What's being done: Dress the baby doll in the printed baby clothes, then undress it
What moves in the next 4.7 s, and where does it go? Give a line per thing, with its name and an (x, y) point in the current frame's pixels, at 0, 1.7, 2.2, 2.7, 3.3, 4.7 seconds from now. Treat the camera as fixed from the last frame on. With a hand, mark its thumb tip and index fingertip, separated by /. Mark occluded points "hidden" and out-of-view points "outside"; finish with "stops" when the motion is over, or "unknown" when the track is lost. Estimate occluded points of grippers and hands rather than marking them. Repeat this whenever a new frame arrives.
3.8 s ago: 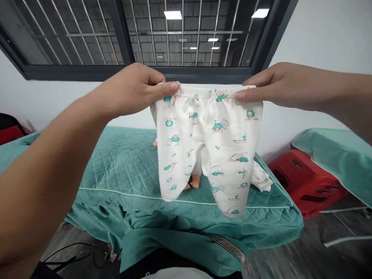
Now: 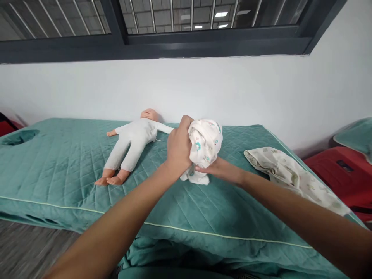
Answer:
white baby pants with teal print: (205, 142) hidden hidden outside hidden hidden
white baby shirt: (196, 174) hidden hidden outside hidden hidden
cream printed baby wrap shirt: (273, 164) (273, 164) (273, 164) (273, 164) (273, 164) (206, 156)
cream baby pants with pale print: (308, 188) (308, 188) (308, 188) (308, 188) (308, 188) (220, 165)
right hand: (195, 169)/(189, 151) (198, 161)/(194, 162) (196, 164)/(193, 164) (195, 170)/(192, 170) (236, 172)/(233, 161) (203, 145)/(201, 148)

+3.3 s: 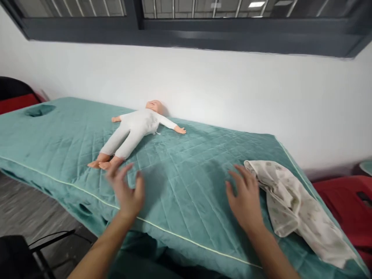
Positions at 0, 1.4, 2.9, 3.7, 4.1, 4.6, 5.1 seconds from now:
cream printed baby wrap shirt: (279, 190) (197, 159) (203, 161) (204, 165) (204, 169) (223, 164) (220, 153)
cream baby pants with pale print: (314, 221) (209, 171) (258, 139) (329, 190) (295, 203) (306, 212) (306, 212)
left hand: (140, 172)/(132, 163) (190, 154)/(185, 144) (174, 145)/(175, 145) (176, 146)/(177, 144) (185, 148)/(183, 146) (243, 137)/(238, 132) (168, 123)/(176, 119)
right hand: (228, 181)/(227, 170) (199, 146)/(198, 148) (267, 135)/(262, 128) (327, 173)/(335, 174) (283, 190)/(285, 169) (232, 145)/(228, 122) (294, 142)/(272, 134)

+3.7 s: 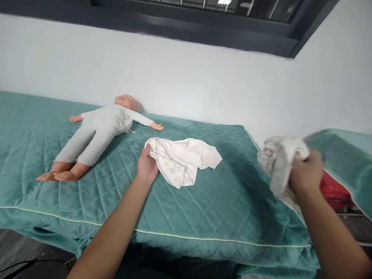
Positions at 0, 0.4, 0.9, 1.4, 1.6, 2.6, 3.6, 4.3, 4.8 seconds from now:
cream printed baby wrap shirt: (181, 160) (182, 163) (192, 156) (190, 145) (195, 156) (186, 176) (188, 161) stops
cream baby pants with pale print: (282, 167) (257, 179) (266, 182) stops
left hand: (153, 143)/(155, 141) (162, 144)/(161, 143) (209, 128)/(206, 124) (134, 118)/(143, 113) (135, 125)/(140, 126) (174, 155)/(170, 146) (178, 141)/(174, 138) (182, 153)/(176, 144) (182, 163)/(176, 152)
right hand: (280, 153)/(285, 153) (251, 171)/(252, 154) (204, 136)/(200, 115) (255, 129)/(238, 124) (275, 133)/(261, 126) (195, 159)/(204, 149) (197, 145)/(205, 141) (192, 154)/(201, 146) (191, 164)/(199, 154)

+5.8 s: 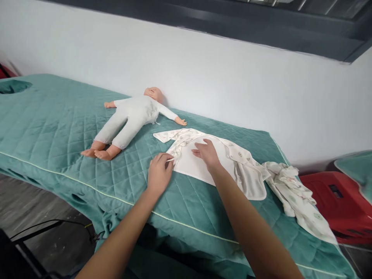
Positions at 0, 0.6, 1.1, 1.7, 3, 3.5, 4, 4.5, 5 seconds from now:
left hand: (171, 161)/(174, 159) (174, 164)/(177, 162) (182, 156)/(186, 148) (161, 126)/(161, 126) (198, 178)/(199, 167) (187, 175)/(198, 166) (171, 153)/(172, 156) (184, 162)/(189, 161) (180, 163)/(183, 163)
right hand: (196, 142)/(201, 138) (200, 134)/(201, 130) (205, 138)/(207, 134) (203, 141)/(204, 136) (204, 140)/(203, 137) (204, 139)/(199, 136) (199, 137)/(198, 130) (188, 140)/(186, 132) (180, 146)/(183, 138)

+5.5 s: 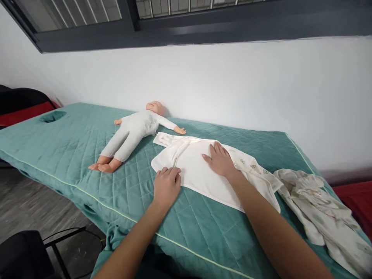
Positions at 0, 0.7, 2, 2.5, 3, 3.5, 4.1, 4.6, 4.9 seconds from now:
cream printed baby wrap shirt: (212, 170) (209, 170) (206, 168) (206, 169) (208, 168) (210, 170) (206, 165) (205, 164) (205, 162)
left hand: (175, 174)/(180, 173) (183, 180)/(189, 179) (236, 161)/(240, 155) (241, 164)/(245, 162) (238, 165)/(240, 161) (217, 155)/(217, 151) (197, 148)/(195, 136) (197, 146)/(194, 133) (196, 145)/(192, 132)
right hand: (202, 154)/(210, 144) (222, 157)/(218, 151) (267, 158)/(274, 156) (280, 165)/(283, 156) (253, 156)/(255, 153) (254, 158)/(254, 156) (201, 152)/(209, 147) (213, 149)/(224, 139) (214, 146)/(225, 136)

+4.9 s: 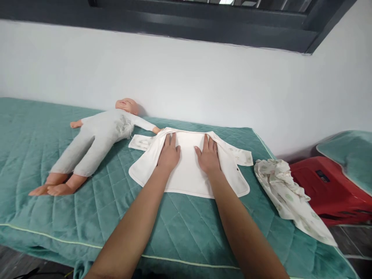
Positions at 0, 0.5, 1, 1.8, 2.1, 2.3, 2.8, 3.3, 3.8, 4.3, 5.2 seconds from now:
baby doll with white cloth body: (103, 130) (103, 130) (103, 130) (103, 130) (103, 130) (103, 130) (103, 130) (103, 130) (100, 125) (130, 120) (189, 149)
left hand: (178, 146)/(174, 132) (176, 145)/(173, 132) (176, 145)/(172, 137) (183, 163)/(180, 153) (140, 154)/(147, 148) (135, 151)/(140, 145) (134, 144)/(139, 138) (62, 142)/(71, 133) (80, 128)/(93, 134) (111, 124)/(128, 128) (163, 147)/(166, 143)
right hand: (197, 146)/(206, 135) (206, 145)/(205, 138) (199, 148)/(203, 142) (192, 161)/(200, 151) (188, 177)/(194, 164) (187, 182)/(191, 167) (188, 181)/(191, 167) (137, 139)/(140, 127) unknown

